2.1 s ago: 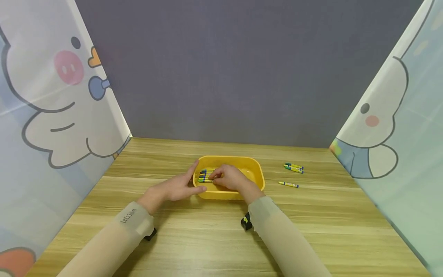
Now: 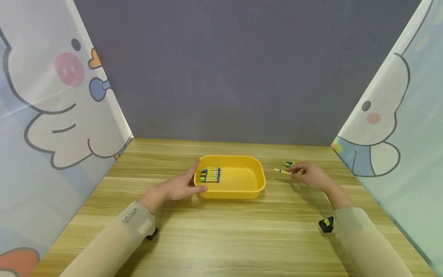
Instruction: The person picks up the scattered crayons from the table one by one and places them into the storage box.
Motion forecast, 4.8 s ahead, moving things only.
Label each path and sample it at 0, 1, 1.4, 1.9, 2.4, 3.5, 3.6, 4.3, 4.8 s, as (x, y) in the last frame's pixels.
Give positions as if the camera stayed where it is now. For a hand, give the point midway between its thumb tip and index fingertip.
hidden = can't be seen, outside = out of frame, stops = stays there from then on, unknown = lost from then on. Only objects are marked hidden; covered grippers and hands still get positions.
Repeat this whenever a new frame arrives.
yellow crayon: (284, 172) (232, 172) (223, 174) (215, 178) (210, 183) stops
right hand: (291, 176) (235, 175) (223, 177) (213, 181) (211, 186) (215, 173) (221, 170) (298, 168) (304, 171)

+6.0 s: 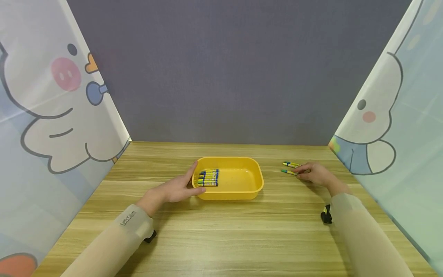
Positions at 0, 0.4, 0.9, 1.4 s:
green crayon: (290, 172) (287, 170) (265, 157) (236, 162)
right hand: (298, 177) (293, 172) (270, 160) (241, 166)

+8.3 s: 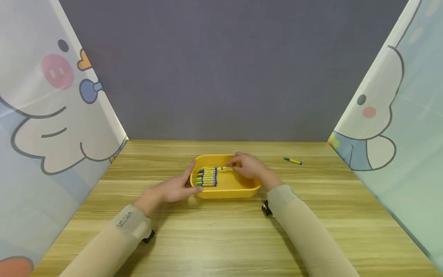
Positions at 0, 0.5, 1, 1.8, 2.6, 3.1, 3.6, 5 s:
dark green crayon: (293, 161) (293, 161) (293, 161) (293, 161) (293, 161) (293, 161) (293, 160) (230, 165)
right hand: (229, 169) (230, 173) (229, 173) (229, 172) (263, 146) (297, 162) (299, 162) (233, 167)

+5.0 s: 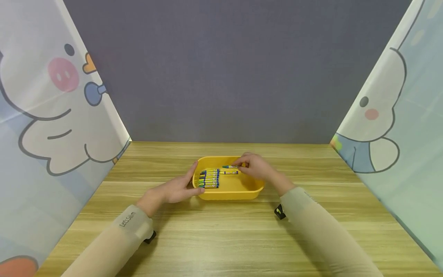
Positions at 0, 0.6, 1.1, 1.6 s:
dark green crayon: (232, 167) (229, 174) stops
right hand: (235, 169) (232, 175) stops

